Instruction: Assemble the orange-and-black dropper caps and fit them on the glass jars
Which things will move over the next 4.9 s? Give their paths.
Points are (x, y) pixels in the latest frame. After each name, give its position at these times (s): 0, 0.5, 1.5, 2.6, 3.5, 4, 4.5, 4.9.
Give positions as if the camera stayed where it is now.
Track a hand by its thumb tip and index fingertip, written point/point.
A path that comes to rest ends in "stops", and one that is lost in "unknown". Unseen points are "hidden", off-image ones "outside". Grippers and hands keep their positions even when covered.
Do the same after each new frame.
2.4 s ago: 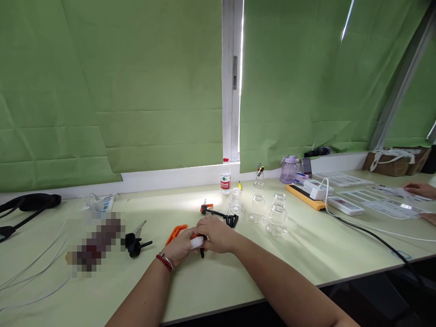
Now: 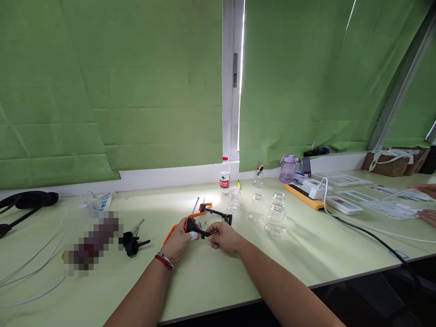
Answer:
black cap with metal rod and orange lever: (191, 224) (191, 224) (191, 221) hidden hidden (195, 226) (196, 241) (197, 242)
black plastic handle: (202, 233) (203, 233) (202, 240) (206, 239) (207, 243) hidden hidden hidden
left hand: (199, 234)/(198, 223) (199, 234)/(198, 224) (195, 225)/(193, 207) (213, 252)/(202, 208) (216, 255)/(209, 213) (198, 226)/(194, 208) (200, 225)/(203, 223) (202, 225)/(204, 227)
right hand: (208, 239)/(207, 236) (209, 240)/(207, 235) (200, 240)/(194, 233) (207, 235)/(201, 235) (206, 238)/(201, 237) (212, 228)/(209, 226) (216, 228)/(211, 225) (225, 221)/(221, 220)

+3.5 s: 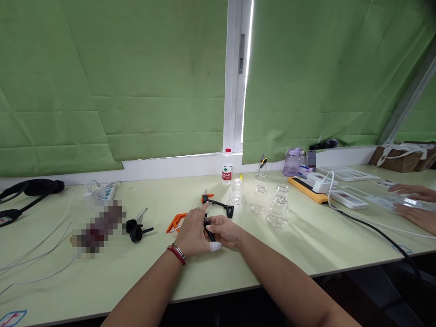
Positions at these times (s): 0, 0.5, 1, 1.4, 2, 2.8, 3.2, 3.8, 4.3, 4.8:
black cap with metal rod and orange lever: hidden (197, 215) (198, 229) stops
black plastic handle: (209, 232) hidden hidden hidden hidden hidden hidden (200, 221) stops
left hand: (217, 244)/(211, 204) (200, 216)/(196, 198) (202, 215)/(205, 213) (203, 214)/(206, 216) (202, 213)/(207, 222) (204, 213)/(208, 220) (204, 213)/(208, 219) (203, 211)/(207, 228) stops
right hand: (208, 227)/(202, 226) (213, 218)/(210, 216) (218, 218)/(213, 215) (226, 212)/(223, 211) (211, 216)/(209, 219) (210, 218)/(208, 221) (208, 219)/(209, 224) (205, 218)/(200, 220) stops

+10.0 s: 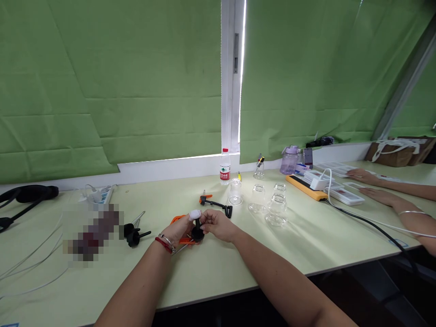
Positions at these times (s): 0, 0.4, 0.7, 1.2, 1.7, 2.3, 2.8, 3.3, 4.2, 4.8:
black cap with metal rod and orange lever: (197, 233) (197, 233) (197, 233) (197, 233) (196, 234) (190, 208) (191, 210) (185, 210) (187, 200) (187, 200)
black plastic handle: (198, 223) (197, 223) (197, 223) (197, 223) (195, 222) (173, 205) (183, 231) (193, 229) (197, 206) (197, 206)
left hand: (200, 212)/(207, 228) (199, 213)/(206, 228) (199, 212)/(207, 229) (200, 212)/(208, 228) (197, 209)/(206, 224) (162, 197)/(190, 198) (180, 207)/(190, 200) (192, 210)/(189, 206) (169, 211)/(160, 205) (161, 207)/(157, 205)
right hand: (201, 229)/(203, 223) (200, 229)/(202, 223) (200, 230)/(201, 222) (200, 229)/(202, 222) (199, 230)/(200, 220) (203, 218)/(205, 217) (206, 216)/(207, 219) (210, 210)/(211, 207) (197, 205)/(199, 208) (188, 212)/(192, 214)

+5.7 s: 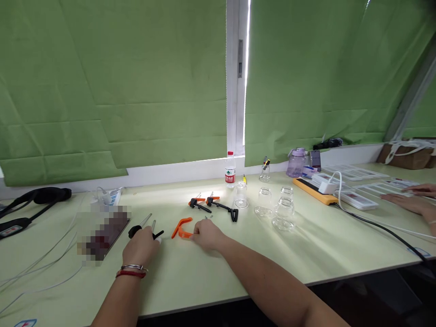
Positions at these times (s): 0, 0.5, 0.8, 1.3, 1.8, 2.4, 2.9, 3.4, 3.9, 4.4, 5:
black cap with metal rod: (146, 238) (163, 227) (199, 212) (200, 213) (200, 213) (200, 218) (202, 222) stops
bent orange lever: (185, 234) (218, 207) (230, 197) (226, 201) (220, 206) (216, 212) (216, 219) (216, 220) stops
left hand: (157, 238)/(153, 240) (165, 231)/(164, 216) (193, 222)/(206, 206) (198, 227)/(208, 211) (195, 221)/(198, 209) (198, 222)/(196, 214) (202, 225)/(206, 215) (203, 231)/(209, 214) (208, 226)/(210, 212) (208, 229)/(209, 213) (208, 232)/(208, 211)
right hand: (192, 238)/(196, 239) (221, 212)/(219, 210) (232, 204)/(230, 201) (230, 209)/(225, 202) (226, 213)/(220, 207) (222, 219)/(215, 214) (219, 222)/(212, 220) stops

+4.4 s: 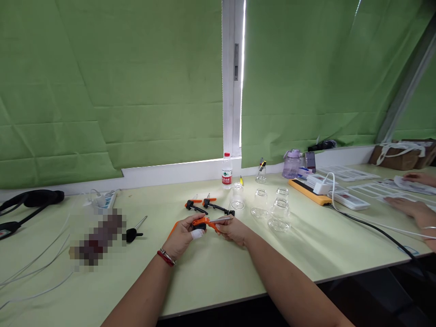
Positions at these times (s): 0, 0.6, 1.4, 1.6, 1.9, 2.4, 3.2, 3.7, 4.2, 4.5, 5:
black cap with metal rod: (200, 226) (198, 227) (200, 231) (199, 230) (192, 221) (190, 220) (191, 223) (196, 226) (198, 229) (202, 230) (202, 233)
bent orange lever: (209, 223) (207, 223) (207, 227) (206, 226) (201, 215) (197, 214) (198, 215) (203, 218) (202, 222) (209, 225) hidden
small metal spring: (204, 225) (204, 225) (204, 225) (204, 225) (204, 225) (204, 225) (202, 233) (203, 226) (204, 220) (205, 216) hidden
left hand: (203, 231)/(205, 215) (203, 234)/(204, 212) (201, 228)/(207, 220) (197, 220)/(206, 218) (189, 213)/(196, 209) (187, 212)/(193, 209) (187, 212)/(195, 211) (191, 215)/(200, 214) (197, 218)/(205, 218) (199, 219)/(207, 218) (200, 220)/(205, 225)
right hand: (214, 225)/(209, 223) (214, 225)/(211, 222) (216, 229)/(211, 225) (215, 229)/(211, 226) (214, 221)/(209, 223) (214, 238)/(209, 241) (211, 247)/(208, 253) (205, 252)/(204, 256) (205, 236)/(199, 237) (205, 208)/(204, 208) (201, 220)/(197, 220)

